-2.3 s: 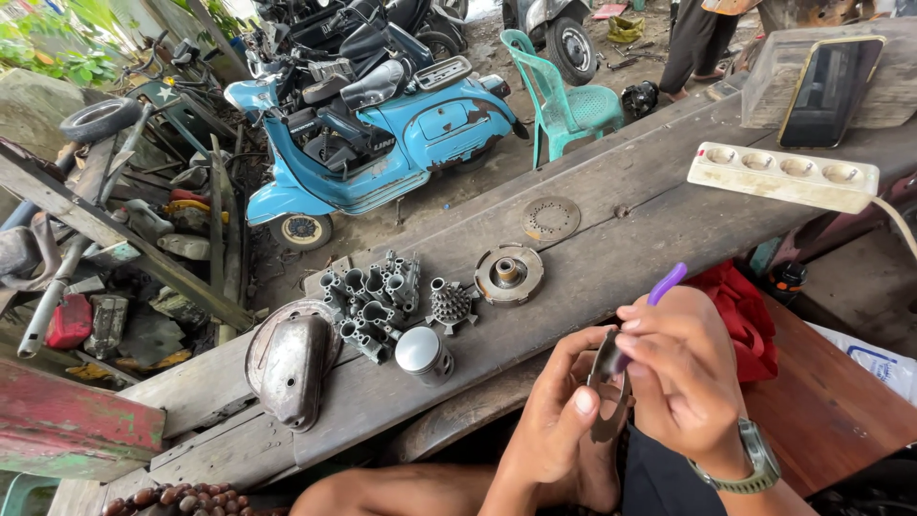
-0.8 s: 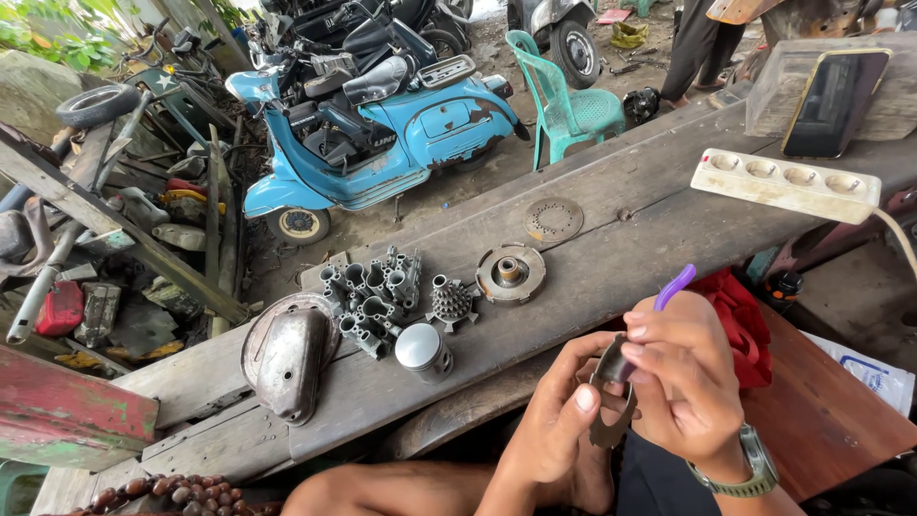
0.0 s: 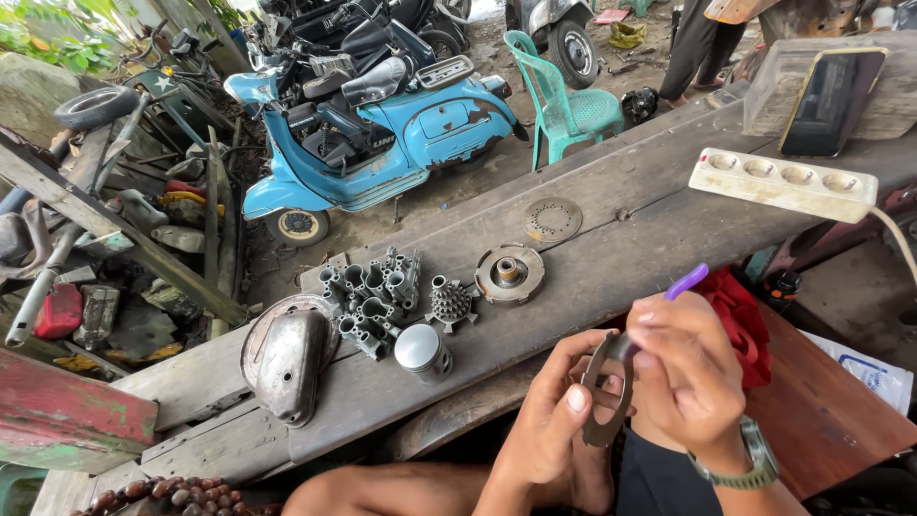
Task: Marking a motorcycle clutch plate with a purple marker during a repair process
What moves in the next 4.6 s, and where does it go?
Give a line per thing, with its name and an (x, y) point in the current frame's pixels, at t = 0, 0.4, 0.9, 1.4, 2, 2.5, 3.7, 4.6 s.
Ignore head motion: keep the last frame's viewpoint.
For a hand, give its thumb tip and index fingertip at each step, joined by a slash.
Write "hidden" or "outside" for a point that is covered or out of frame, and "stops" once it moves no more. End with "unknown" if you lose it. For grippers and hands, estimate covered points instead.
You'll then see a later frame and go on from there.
purple marker-like tool: (661, 308) (654, 318) (660, 311) (661, 309) (656, 308) (645, 320) (653, 318) (654, 313)
left hand: (586, 390)/(610, 338) (594, 398)/(612, 339) (592, 397)/(607, 338) (595, 394)/(614, 344) (593, 400)/(610, 343) (604, 398)/(621, 351) (603, 425)/(613, 342) (580, 415)/(604, 338)
right hand: (635, 348)/(634, 332) (625, 367)/(625, 354) (638, 343)/(639, 325) (640, 341)/(641, 326) (636, 344)/(634, 328) (626, 368)/(626, 358) (640, 356)/(645, 336) (636, 352)/(636, 334)

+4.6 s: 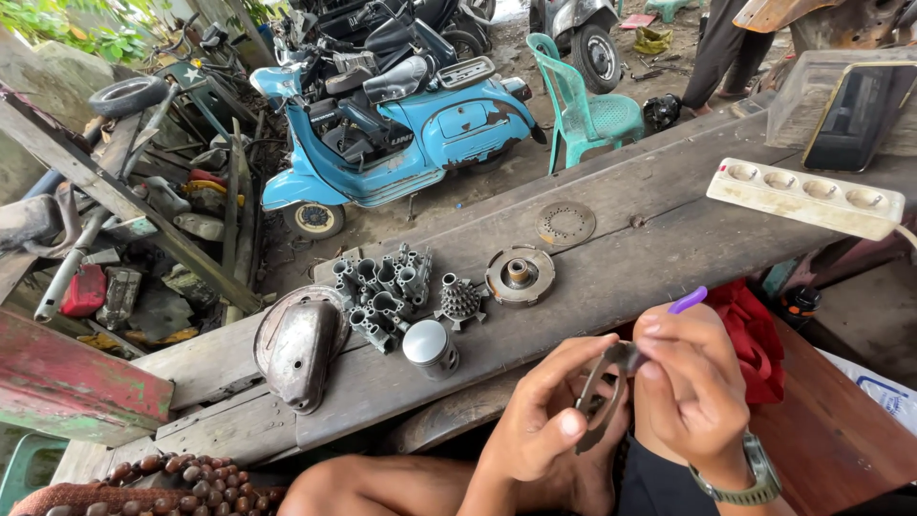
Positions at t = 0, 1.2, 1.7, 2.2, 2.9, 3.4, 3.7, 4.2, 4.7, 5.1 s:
ring-shaped metal clutch plate: (602, 396) (555, 378) (541, 378) (531, 375) (527, 370) (524, 371) (520, 371) (516, 373) (526, 376) (534, 380)
purple marker-like tool: (663, 321) (635, 337) (642, 332) (637, 341) (626, 340) (618, 344) (621, 342) (621, 343) (605, 357) (625, 342)
left hand: (582, 418)/(611, 344) (506, 370)/(561, 316) (483, 366)/(546, 311) (469, 364)/(537, 309) (458, 362)/(523, 302) (456, 365)/(519, 306) (453, 368)/(513, 306) (446, 375)/(506, 306) (461, 376)/(520, 309) (478, 388)/(528, 313)
right hand: (643, 360)/(644, 341) (603, 393)/(594, 381) (608, 375)/(603, 363) (607, 385)/(597, 376) (604, 382)/(601, 371) (596, 394)/(593, 383) (594, 394)/(591, 385) (596, 390)/(598, 377) (586, 407)/(583, 399) (600, 385)/(593, 373)

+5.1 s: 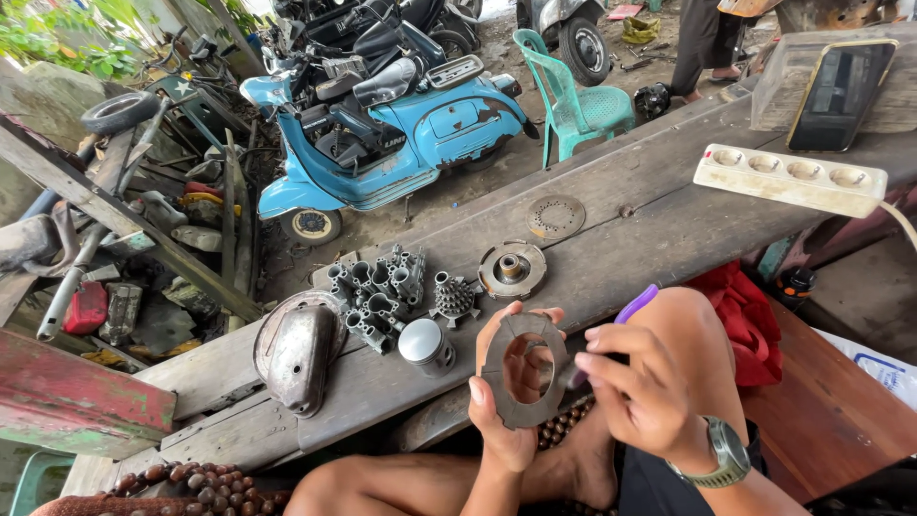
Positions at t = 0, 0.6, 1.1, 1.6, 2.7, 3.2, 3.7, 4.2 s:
purple marker-like tool: (613, 328) (597, 341) (584, 353) (587, 345) (585, 358) (585, 357) (581, 350) (590, 363)
left hand: (469, 380)/(516, 305) (485, 387)/(514, 308) (511, 389)/(522, 308) (492, 388)/(516, 307) (496, 373)/(524, 302) (486, 376)/(510, 303) (504, 386)/(514, 302) (523, 383)/(531, 303)
right hand: (592, 372)/(583, 360) (583, 382)/(572, 370) (575, 403)/(561, 397) (578, 381)/(570, 369) (575, 396)/(561, 389) (571, 387)/(559, 379) (576, 379)/(566, 368) (579, 395)/(572, 385)

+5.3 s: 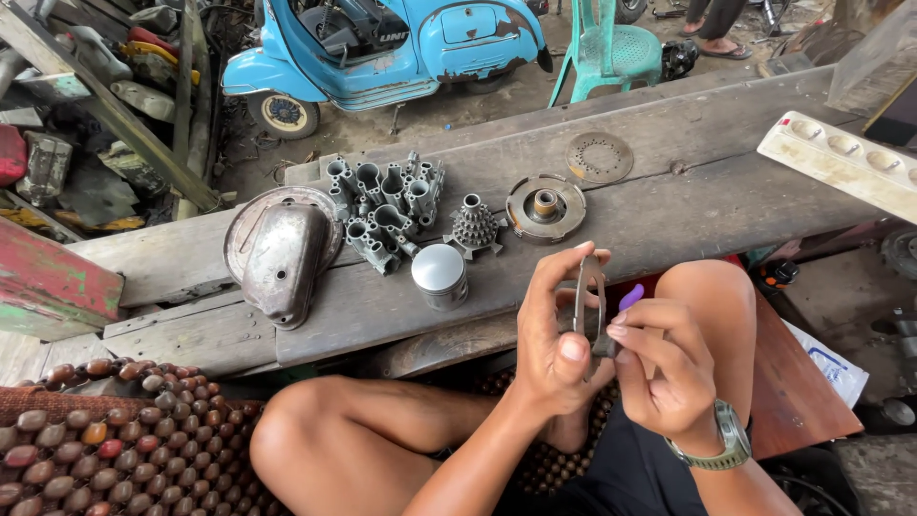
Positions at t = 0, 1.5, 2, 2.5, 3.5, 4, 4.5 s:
ring-shaped metal clutch plate: (589, 311) (599, 324) (603, 328) stops
purple marker-like tool: (620, 315) (624, 323) (628, 329) (629, 331) (630, 335) (634, 324) (634, 320)
left hand: (588, 336)/(590, 245) (591, 366)/(594, 256) stops
right hand: (619, 345)/(614, 331) (621, 358)/(615, 345) (622, 361)/(623, 350) (622, 362)/(624, 350) (615, 372)/(615, 359) (620, 355)/(618, 340) (622, 355)/(619, 342)

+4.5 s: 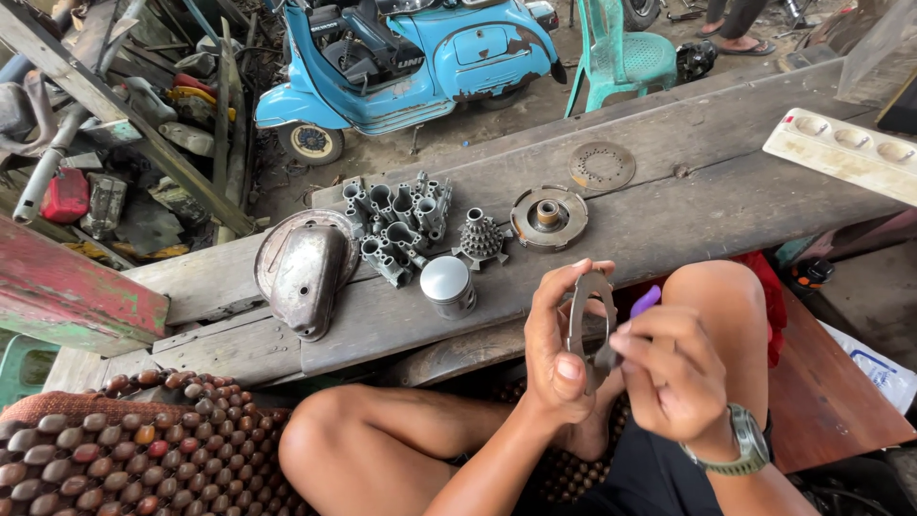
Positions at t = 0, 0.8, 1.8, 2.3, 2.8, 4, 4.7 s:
left hand: (576, 363)/(589, 262) (582, 362)/(589, 260) (571, 361)/(580, 260) (557, 356)/(569, 261) (556, 366)/(569, 262) (581, 365)/(588, 262) (612, 356)/(585, 263)

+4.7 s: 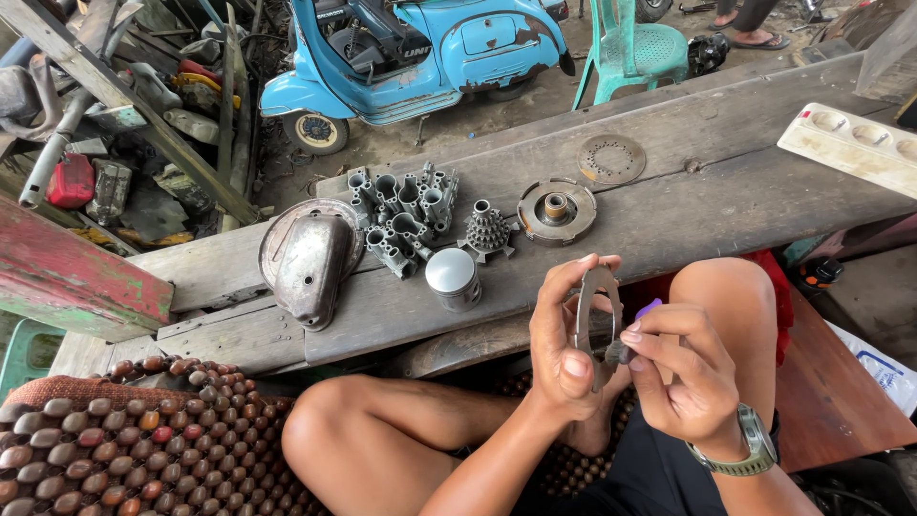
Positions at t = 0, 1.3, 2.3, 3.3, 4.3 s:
left hand: (620, 349)/(594, 257) (582, 359)/(592, 256) (578, 352)/(592, 253) (595, 360)/(595, 259) (591, 362)/(597, 260)

